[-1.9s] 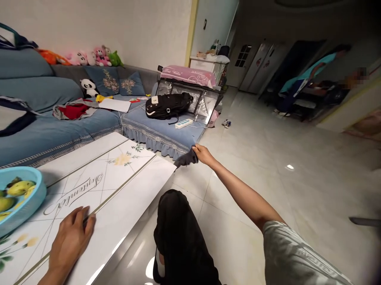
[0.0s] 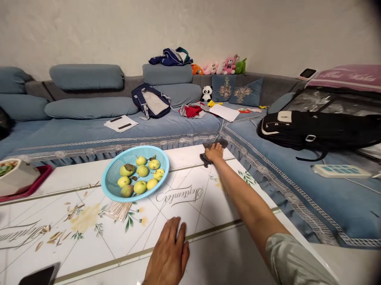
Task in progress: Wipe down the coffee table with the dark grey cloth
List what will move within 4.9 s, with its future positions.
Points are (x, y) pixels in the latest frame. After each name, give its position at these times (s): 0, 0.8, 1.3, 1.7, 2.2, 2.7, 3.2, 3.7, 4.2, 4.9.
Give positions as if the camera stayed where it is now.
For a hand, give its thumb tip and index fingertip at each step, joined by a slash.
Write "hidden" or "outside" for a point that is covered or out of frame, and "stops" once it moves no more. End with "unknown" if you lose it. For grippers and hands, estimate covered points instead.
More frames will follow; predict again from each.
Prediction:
dark grey cloth: (211, 151) (197, 153) (209, 235) (196, 186) (182, 188) (194, 206) (189, 206) (188, 191) (173, 168) (169, 166)
left hand: (185, 243)/(187, 224) (185, 242)/(188, 224) (181, 242)/(184, 233) (182, 243)/(185, 229) (178, 243)/(184, 234) (178, 245)/(184, 229) (176, 246)/(183, 235) (178, 246)/(183, 225) (177, 243)/(183, 222) (181, 241)/(184, 223)
right hand: (205, 148)/(212, 143) (193, 150)/(196, 144) (213, 253)/(199, 230) (195, 184)/(193, 172) (180, 194)/(176, 181) (193, 206)/(188, 192) (193, 214)/(185, 200) (186, 192)/(183, 181) (167, 159)/(168, 151) (166, 158)/(166, 150)

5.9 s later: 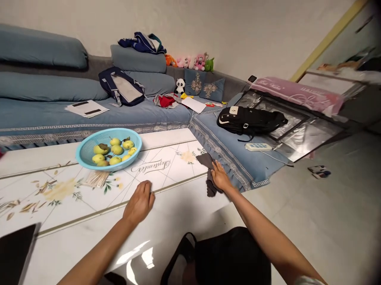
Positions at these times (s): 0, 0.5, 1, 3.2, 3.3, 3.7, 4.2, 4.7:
dark grey cloth: (210, 173) (158, 212) (218, 191) (186, 182) (211, 173) (149, 209) (183, 168) (156, 155)
left hand: (153, 192)/(154, 184) (147, 190)/(150, 183) (116, 243)/(115, 226) unknown
right hand: (212, 169)/(212, 162) (151, 224)/(156, 205) (219, 194)/(218, 183) (184, 192)/(179, 182) (204, 182)/(200, 172) (147, 223)/(142, 207) (176, 173)/(174, 166) (153, 161)/(151, 156)

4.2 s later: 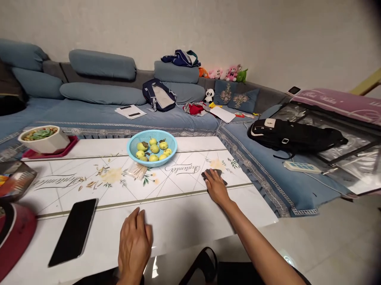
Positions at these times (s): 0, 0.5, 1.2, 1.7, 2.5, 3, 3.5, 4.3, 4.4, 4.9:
dark grey cloth: (213, 176) (188, 159) (190, 156) (190, 150) (188, 150) (191, 164) (183, 177) (188, 181) (186, 171) (192, 179)
right hand: (206, 180)/(204, 172) (184, 165)/(182, 159) (187, 160)/(186, 155) (186, 154)/(185, 150) (184, 153)/(183, 149) (188, 169)/(185, 164) (179, 185)/(174, 177) (186, 190)/(179, 181) (185, 178)/(180, 171) (189, 184)/(184, 176)

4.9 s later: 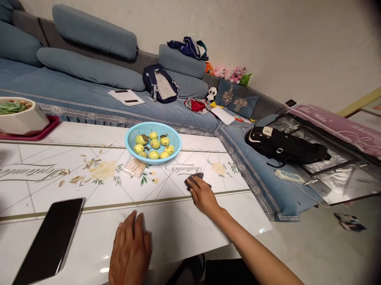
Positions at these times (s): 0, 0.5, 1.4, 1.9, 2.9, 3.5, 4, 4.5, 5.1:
dark grey cloth: (195, 180) (188, 153) (194, 176) (189, 170) (186, 151) (197, 167) (191, 175) (208, 180) (236, 199)
left hand: (143, 230)/(141, 214) (144, 228)/(142, 213) (143, 228)/(142, 210) (142, 229)/(142, 210) (144, 227)/(143, 211) (143, 228)/(141, 209) (145, 231)/(143, 209) (143, 234)/(144, 217) (134, 233)/(137, 218)
right hand: (191, 186)/(187, 177) (185, 157)/(183, 153) (191, 179)/(186, 176) (189, 171)/(186, 170) (186, 153)/(184, 152) (197, 171)/(194, 164) (188, 185)/(182, 176) (202, 183)/(199, 174) (231, 200)/(226, 189)

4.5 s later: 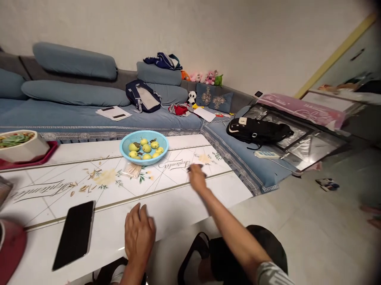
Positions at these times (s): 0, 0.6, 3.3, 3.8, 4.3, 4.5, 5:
dark grey cloth: (195, 169) (218, 179) (209, 202) (188, 210) (132, 231) (188, 210) (132, 237)
right hand: (190, 172)/(188, 166) (214, 180)/(211, 173) (200, 209)/(198, 197) (187, 210)/(183, 200) (128, 245)/(123, 229) (185, 216)/(181, 204) (129, 255)/(119, 242)

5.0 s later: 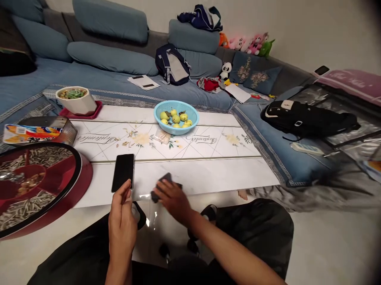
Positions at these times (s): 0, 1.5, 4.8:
dark grey cloth: (164, 187) (199, 159) (198, 114)
light blue basket of pears: (176, 117) (181, 115) (236, 135)
left hand: (130, 195)/(129, 181) (179, 125)/(177, 126) unknown
right hand: (162, 198)/(155, 188) (196, 165)/(191, 155) (196, 114)/(197, 110)

